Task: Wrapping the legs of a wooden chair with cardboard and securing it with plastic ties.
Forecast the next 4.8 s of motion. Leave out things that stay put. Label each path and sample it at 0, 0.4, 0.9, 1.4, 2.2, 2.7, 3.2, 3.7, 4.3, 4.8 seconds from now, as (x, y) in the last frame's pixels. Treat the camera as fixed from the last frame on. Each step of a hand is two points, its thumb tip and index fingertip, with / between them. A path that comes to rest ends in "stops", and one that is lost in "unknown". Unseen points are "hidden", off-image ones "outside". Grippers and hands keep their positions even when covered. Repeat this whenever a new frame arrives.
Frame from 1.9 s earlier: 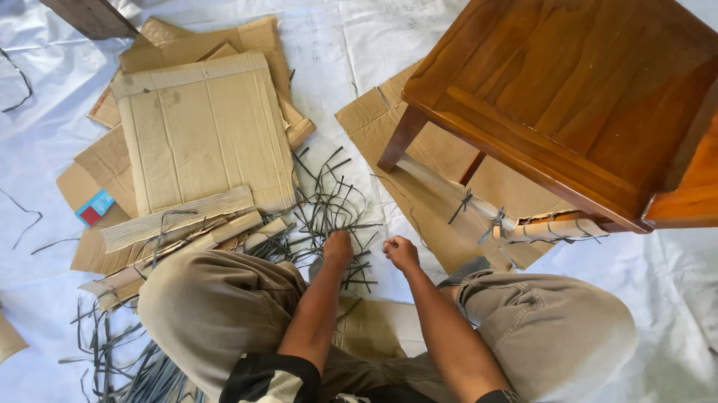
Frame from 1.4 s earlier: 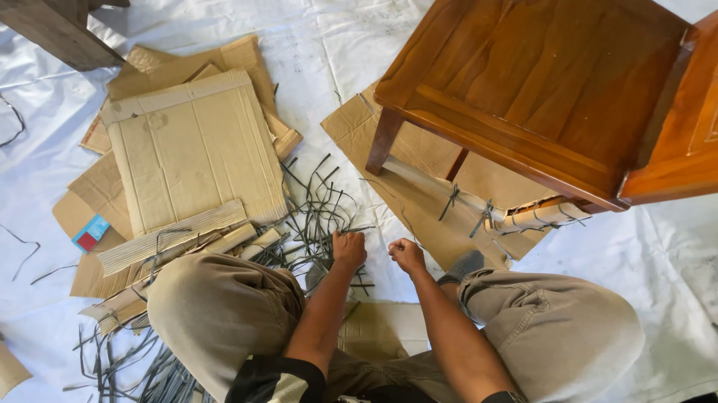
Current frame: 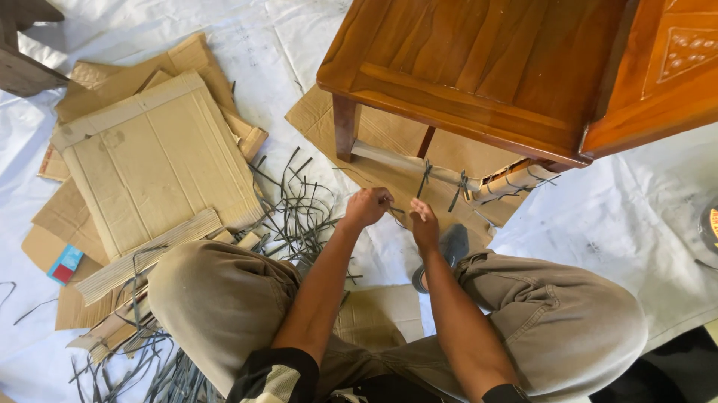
black plastic tie: (396, 217) (407, 199) (416, 192) (413, 210) (406, 193) (422, 169) (416, 170) (419, 171) (416, 167) (414, 181)
left hand: (387, 204)/(390, 201) (397, 195)/(395, 194) (411, 165)/(410, 162) (408, 170)/(409, 162) (412, 165)/(409, 166) (412, 164)/(409, 164) (415, 165)/(415, 162) (416, 165)/(411, 163) (412, 167)/(405, 170) (414, 166)/(404, 174)
right hand: (411, 212)/(414, 198) (410, 195)/(410, 203) (418, 193)/(419, 201) (416, 188)/(415, 193) (407, 175)/(412, 176) (420, 168)/(415, 179) (426, 162)/(426, 162) (425, 158)/(425, 157) (433, 162)/(440, 153) (404, 193)/(405, 191)

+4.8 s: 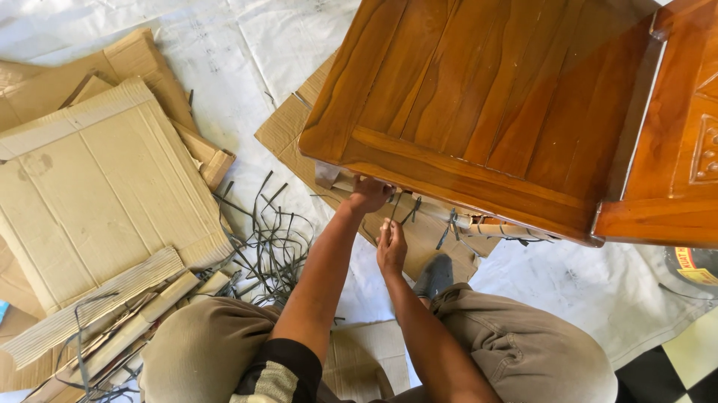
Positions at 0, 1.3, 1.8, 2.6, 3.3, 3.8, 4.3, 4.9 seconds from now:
black plastic tie: (395, 207) (391, 206) (390, 206) (395, 190) (399, 192) (395, 192) (402, 194) (394, 195)
left hand: (395, 189)/(384, 196) (396, 191)/(389, 188) (400, 189)/(396, 185) (398, 190)/(399, 188) (395, 193)/(396, 188) (396, 188)/(393, 185) (400, 196)/(395, 192) (390, 175)/(382, 185)
right hand: (384, 223)/(385, 219) (382, 213)/(381, 216) (389, 221)/(385, 219) (390, 195)/(389, 195) (404, 193)/(408, 192) (396, 195)/(396, 196) (406, 186)/(406, 192) (394, 207)/(396, 208)

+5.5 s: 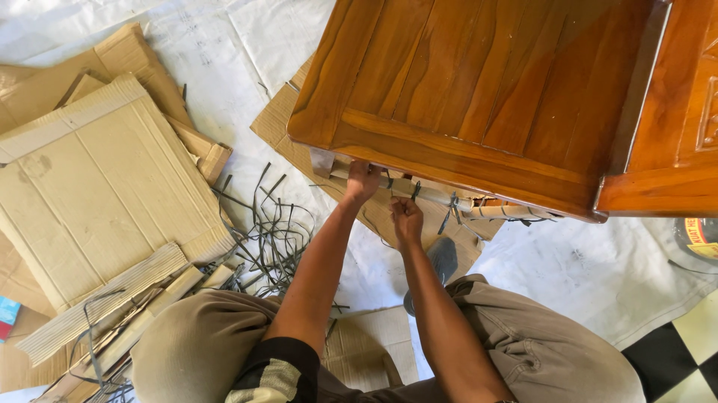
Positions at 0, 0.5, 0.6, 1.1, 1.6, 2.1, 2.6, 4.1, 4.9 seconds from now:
left hand: (380, 158)/(381, 170) (391, 179)/(385, 182) (390, 177)/(387, 181) (392, 185)/(386, 184) (395, 186)/(388, 180) (390, 183)/(388, 180) (390, 185)/(389, 182) (391, 166)/(383, 173) (396, 180)/(389, 166)
right hand: (393, 200)/(392, 200) (392, 189)/(389, 184) (391, 187)/(391, 182) (397, 183)/(398, 183) (396, 182)/(397, 180) (397, 187)/(396, 182) (397, 185)/(394, 185) (393, 205)/(392, 206) (390, 215)/(390, 216)

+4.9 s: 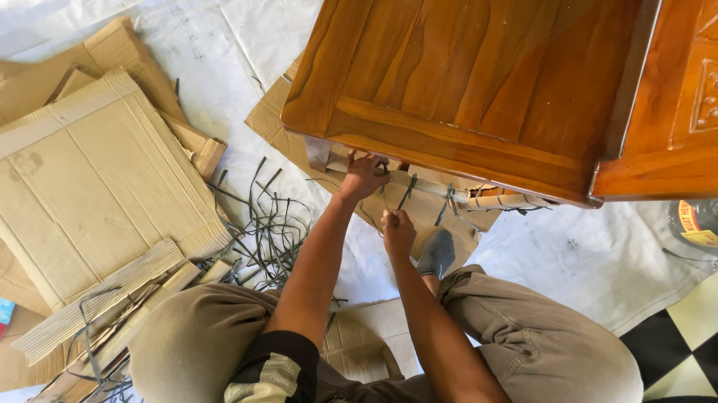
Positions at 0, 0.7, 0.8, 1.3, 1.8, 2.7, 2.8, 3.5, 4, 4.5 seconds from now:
black plastic tie: (384, 185) (370, 180) stops
black plastic tie: hidden hidden hidden (312, 241) (304, 248) (338, 259) (342, 262) (352, 276) (339, 254) (319, 227)
left hand: (391, 180)/(384, 165) (372, 197)/(374, 176) (362, 207)/(362, 192) (306, 254)/(303, 243) (299, 267)/(297, 251) (336, 271)/(335, 265) (342, 277)/(341, 270) (328, 257)/(328, 243) (315, 200)/(318, 182) (322, 181)/(327, 170)
right hand: (386, 214)/(386, 215) (377, 234)/(375, 235) (375, 236)/(374, 236) (346, 254)/(345, 253) (338, 263)/(336, 262) (334, 249)/(335, 250) (341, 244)/(343, 248) (342, 248)/(345, 251) (332, 228)/(332, 225) (328, 189)/(325, 190)

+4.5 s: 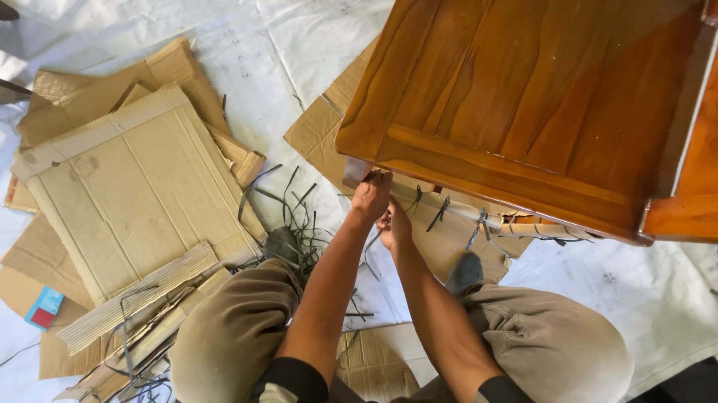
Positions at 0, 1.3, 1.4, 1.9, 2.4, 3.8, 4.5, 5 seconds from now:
black plastic tie: (378, 232) (384, 198) (389, 189) (390, 177) (388, 192) (377, 185) (376, 190) (383, 189)
left hand: (383, 189)/(388, 178) (384, 176)/(384, 171) (384, 179)/(384, 177) (387, 182)/(386, 179) (386, 183)/(384, 181) (370, 187)/(371, 186) (374, 197)/(373, 196) (379, 208)/(381, 201)
right hand: (389, 196)/(385, 197) (390, 191)/(388, 202) (395, 179)/(391, 190) (395, 163)/(396, 163) (398, 191)/(387, 197) (375, 200)/(372, 202) (372, 207)/(372, 212) (383, 187)/(386, 188)

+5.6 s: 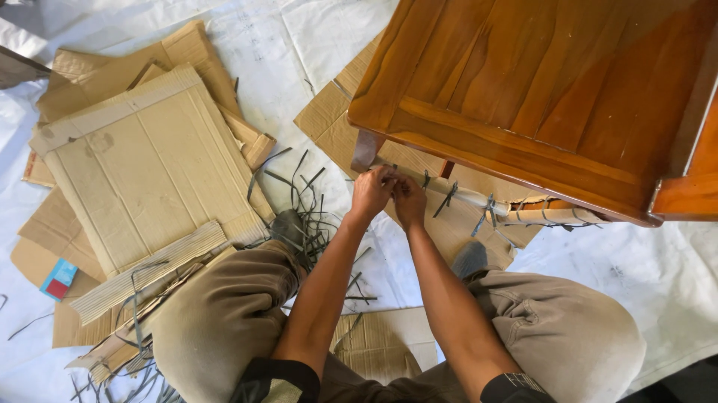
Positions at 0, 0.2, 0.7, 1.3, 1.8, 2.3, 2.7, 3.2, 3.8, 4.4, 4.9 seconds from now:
black plastic tie: (392, 176) (394, 176) (398, 177) (396, 178) (395, 176) (391, 183) (392, 187) (389, 194) (390, 192) (390, 183) (394, 177)
left hand: (394, 182)/(395, 176) (392, 178)/(402, 167) (392, 175)/(394, 173) (391, 173)/(396, 169) (392, 178)/(393, 173) (386, 170)/(390, 161) (390, 169)/(390, 166) (386, 168)/(388, 163) (386, 166)/(387, 164) (389, 171)/(390, 169) (393, 171)/(394, 167)
right hand: (396, 181)/(392, 182) (396, 182)/(393, 184) (402, 181)/(408, 180) (396, 185)/(393, 184) (399, 180)/(399, 184) (393, 193)/(391, 191) (396, 197)/(394, 191) (392, 199)/(387, 195) (391, 196)/(389, 195) (397, 186)/(398, 178) (396, 176)/(394, 174)

